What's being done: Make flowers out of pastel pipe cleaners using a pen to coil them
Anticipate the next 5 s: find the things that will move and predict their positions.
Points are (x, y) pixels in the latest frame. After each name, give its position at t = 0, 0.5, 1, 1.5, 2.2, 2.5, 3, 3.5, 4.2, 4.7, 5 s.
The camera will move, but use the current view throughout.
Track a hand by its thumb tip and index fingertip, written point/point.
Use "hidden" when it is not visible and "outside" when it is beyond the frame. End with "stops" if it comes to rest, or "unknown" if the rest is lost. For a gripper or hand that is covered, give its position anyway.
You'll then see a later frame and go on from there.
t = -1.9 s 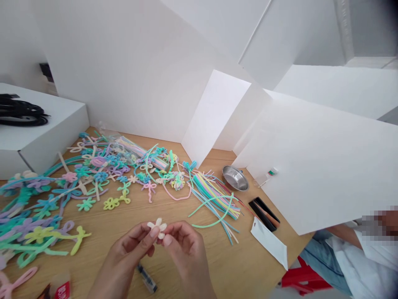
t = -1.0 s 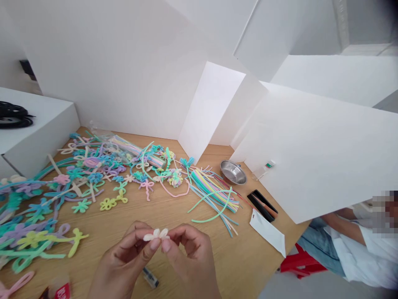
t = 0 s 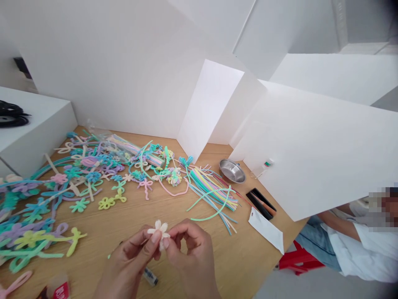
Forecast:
cream pipe cleaner flower: (159, 232) (170, 246) (167, 245) (158, 245) (161, 252) (161, 248) (165, 256) (160, 239) (163, 242) (163, 223) (163, 218)
left hand: (163, 234)/(164, 237) (176, 246)/(174, 255) (173, 244)/(171, 250) (163, 244)/(163, 249) (168, 249)/(165, 268) (169, 251)/(164, 263) (172, 255)/(167, 266) (166, 247)/(163, 253) (171, 241)/(166, 252) (163, 229)/(166, 231) (161, 225)/(164, 219)
right hand: (165, 240)/(165, 242) (175, 239)/(170, 241) (175, 238)/(175, 244) (166, 241)/(168, 240) (169, 249)/(166, 250) (166, 249)/(161, 242) (165, 249)/(166, 249) (168, 235)/(167, 238) (169, 236)/(168, 238) (171, 220)/(169, 221) (163, 227)/(163, 228)

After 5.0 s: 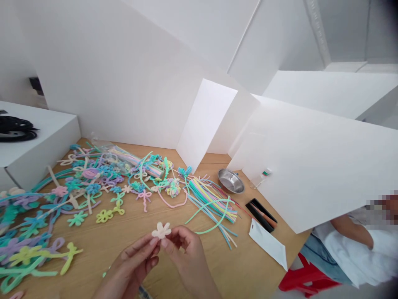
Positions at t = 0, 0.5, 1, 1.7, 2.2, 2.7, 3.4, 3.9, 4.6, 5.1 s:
cream pipe cleaner flower: (162, 231) (155, 234) (156, 232) (155, 233) (154, 233) (152, 234) (147, 234) (143, 234) (150, 236) (151, 241)
cream pipe cleaner: hidden hidden hidden hidden (219, 223) (255, 210) (146, 248) (160, 255) (182, 239) (176, 241)
light blue pipe cleaner: hidden hidden hidden hidden (209, 215) (240, 212) (195, 227) stops
mint green pipe cleaner: (218, 224) (218, 224) (218, 224) (218, 224) (218, 224) (231, 216) (201, 229) stops
mint green pipe cleaner: (205, 205) (205, 205) (205, 205) (205, 205) (205, 205) (255, 221) (188, 219) stops
left hand: (160, 238)/(163, 231) (155, 233)/(157, 230) (156, 235)/(154, 234) (150, 236)/(151, 231) unknown
right hand: (162, 240)/(162, 241) (160, 240)/(157, 241) (159, 238)/(153, 249) (204, 224)/(206, 219) (230, 233)/(232, 229) (262, 210)/(261, 206) (155, 250)/(145, 247) (151, 245)/(145, 247) (171, 231)/(167, 231) (158, 242)/(153, 250)

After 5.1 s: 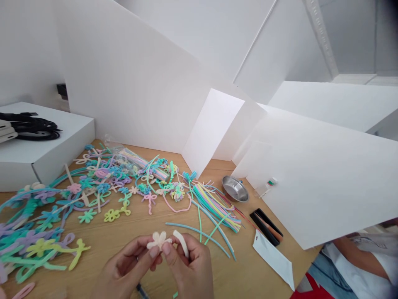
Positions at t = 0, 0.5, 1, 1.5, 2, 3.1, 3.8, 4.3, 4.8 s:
cream pipe cleaner flower: (159, 242) (157, 239) (157, 241) (160, 242) (163, 241) (161, 238) (168, 249) (168, 247) (166, 244)
cream pipe cleaner: (183, 243) (176, 245) (160, 249) (164, 246) (164, 246) (176, 261) (177, 259) (180, 259) (181, 259)
left hand: (160, 246)/(160, 239) (154, 246)/(153, 243) (154, 252)/(151, 244) (158, 259)/(158, 245) unknown
right hand: (166, 243)/(160, 251) (174, 251)/(166, 250) (165, 255)/(154, 260) (168, 250)/(159, 253) (166, 251)/(155, 259) (166, 248)/(160, 257) (167, 263)/(164, 247) (171, 262)/(167, 239) (166, 257)/(163, 251)

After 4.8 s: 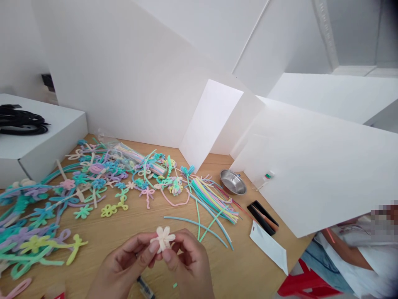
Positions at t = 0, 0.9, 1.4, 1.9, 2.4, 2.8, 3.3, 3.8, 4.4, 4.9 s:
cream pipe cleaner: (178, 252) (181, 252) (174, 248) (180, 244) (197, 253) (200, 254) (179, 246) (178, 252) (180, 246) (180, 247)
left hand: (160, 244)/(163, 235) (159, 244)/(161, 240) (160, 242)/(160, 244) (160, 238)/(163, 244) (162, 240)/(158, 235) (164, 249)/(166, 239) (158, 241)/(162, 239) (158, 241)/(162, 244) (160, 244)/(160, 238) (161, 241)/(159, 249)
right hand: (164, 251)/(160, 244) (167, 250)/(164, 253) (170, 251)/(166, 244) (172, 241)/(167, 242) (174, 247)/(167, 248) (177, 247)/(171, 254) (166, 245)/(164, 241) (160, 255)/(157, 254) (161, 257)/(156, 250) (165, 256)/(168, 255)

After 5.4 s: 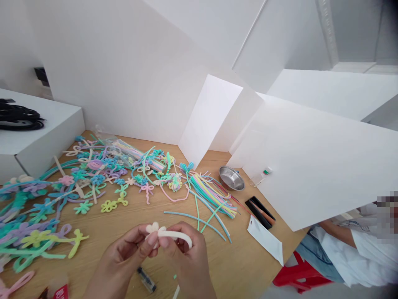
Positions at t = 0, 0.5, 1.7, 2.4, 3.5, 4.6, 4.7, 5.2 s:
cream pipe cleaner: (181, 236) (185, 238) (180, 240) (181, 249) (183, 239) (164, 245) (164, 238) (165, 240)
left hand: (160, 235)/(161, 229) (162, 235)/(162, 231) (161, 235)/(162, 235) (163, 249)/(160, 251) (162, 240)/(161, 240) (159, 233)/(157, 233) (161, 223)/(160, 224) (157, 241)/(156, 241)
right hand: (159, 241)/(160, 241) (170, 237)/(167, 239) (165, 240)/(160, 244) (166, 246)/(159, 245) (172, 235)/(168, 235) (161, 240)/(156, 243) (159, 242)/(151, 244) (170, 232)/(166, 234)

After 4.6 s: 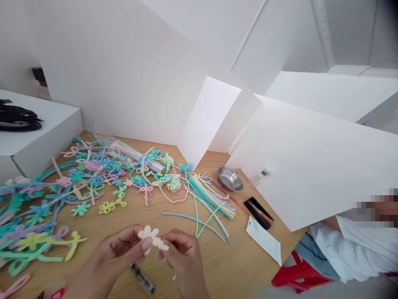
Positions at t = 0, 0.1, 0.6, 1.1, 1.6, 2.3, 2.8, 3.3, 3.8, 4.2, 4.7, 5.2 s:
cream pipe cleaner flower: (149, 236) (148, 231) (150, 237) (150, 228) (149, 233) (148, 226) (149, 228) (147, 226) (150, 225) (152, 224) (155, 219) (155, 221)
cream pipe cleaner: (164, 246) (163, 239) (164, 242) (159, 238) (162, 240) (159, 241) (162, 239) (167, 249) (162, 240) (170, 265) (164, 239) (159, 235)
left hand: (158, 235)/(156, 235) (160, 225)/(159, 225) (156, 242)/(155, 243) (153, 236)/(151, 230) (163, 242)/(161, 232) (159, 231)/(163, 228) (162, 230)/(162, 234) (160, 228)/(156, 228) (163, 231)/(163, 233) (168, 235)/(167, 232) (166, 230)/(166, 224) (158, 224)/(164, 221)
right hand: (160, 241)/(155, 244) (158, 243)/(150, 245) (169, 233)/(165, 235) (157, 249)/(152, 248) (165, 237)/(159, 235) (164, 238)/(158, 245) (168, 231)/(165, 234) (156, 242)/(154, 247) (166, 232)/(160, 242) (170, 229)/(164, 240) (165, 234)/(160, 237) (162, 239)/(152, 248)

